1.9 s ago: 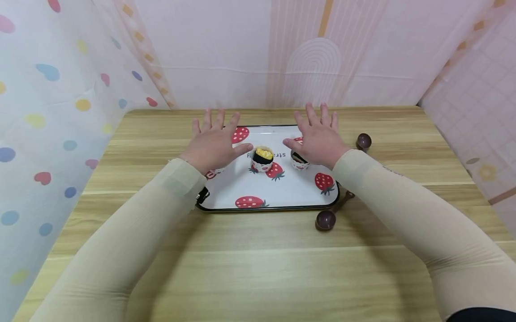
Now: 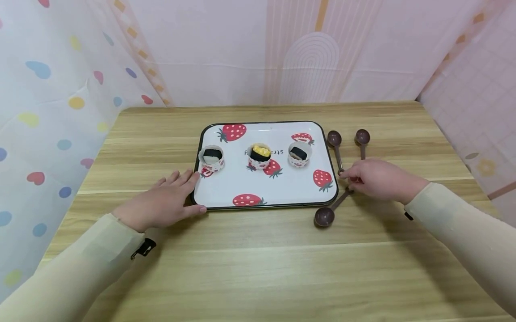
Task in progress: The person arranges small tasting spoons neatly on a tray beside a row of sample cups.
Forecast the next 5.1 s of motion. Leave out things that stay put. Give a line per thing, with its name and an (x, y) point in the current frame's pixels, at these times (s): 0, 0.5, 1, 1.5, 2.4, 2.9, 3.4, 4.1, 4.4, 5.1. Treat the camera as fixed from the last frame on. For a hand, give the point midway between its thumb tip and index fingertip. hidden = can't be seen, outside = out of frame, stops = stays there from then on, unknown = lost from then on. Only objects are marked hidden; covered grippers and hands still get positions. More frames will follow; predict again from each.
brown plastic tasting spoon: (332, 208) (332, 208) (332, 209) (333, 210) (325, 211) (315, 187) (303, 173) (286, 164) (281, 163) (270, 158)
right hand: (332, 184) (333, 188) (333, 191) (336, 196) (338, 209) (327, 202) (313, 196) (292, 192) (286, 191) (273, 188)

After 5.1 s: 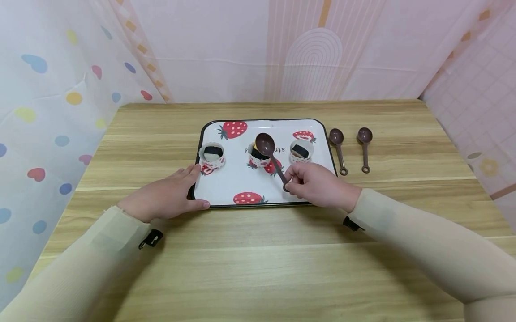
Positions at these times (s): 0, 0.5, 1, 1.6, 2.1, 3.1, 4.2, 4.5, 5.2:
brown plastic tasting spoon: (272, 157) (264, 153) (252, 153) (249, 154) (249, 156) (248, 162) (246, 160) (242, 157) (235, 158)
right hand: (274, 187) (265, 184) (255, 182) (251, 182) (251, 183) (252, 188) (249, 186) (243, 183) (235, 181)

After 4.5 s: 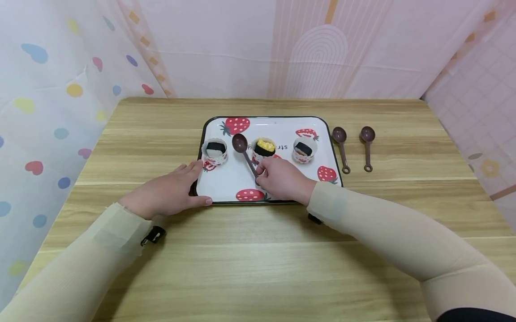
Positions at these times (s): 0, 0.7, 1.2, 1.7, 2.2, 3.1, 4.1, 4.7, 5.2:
right hand: (245, 180) (238, 178) (236, 178) (234, 180) (234, 180) (243, 166) (249, 163) (253, 154) (255, 152)

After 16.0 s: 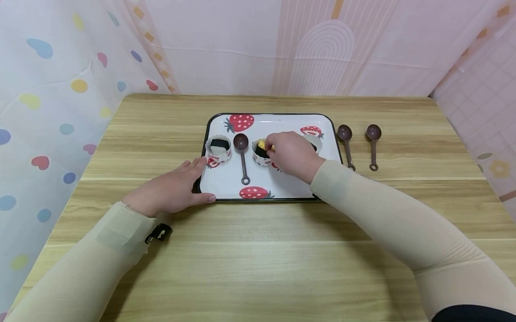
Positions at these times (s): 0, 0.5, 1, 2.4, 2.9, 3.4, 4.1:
right hand: (255, 154) (259, 156) (257, 155) (267, 145) (286, 134) (319, 131) (338, 147)

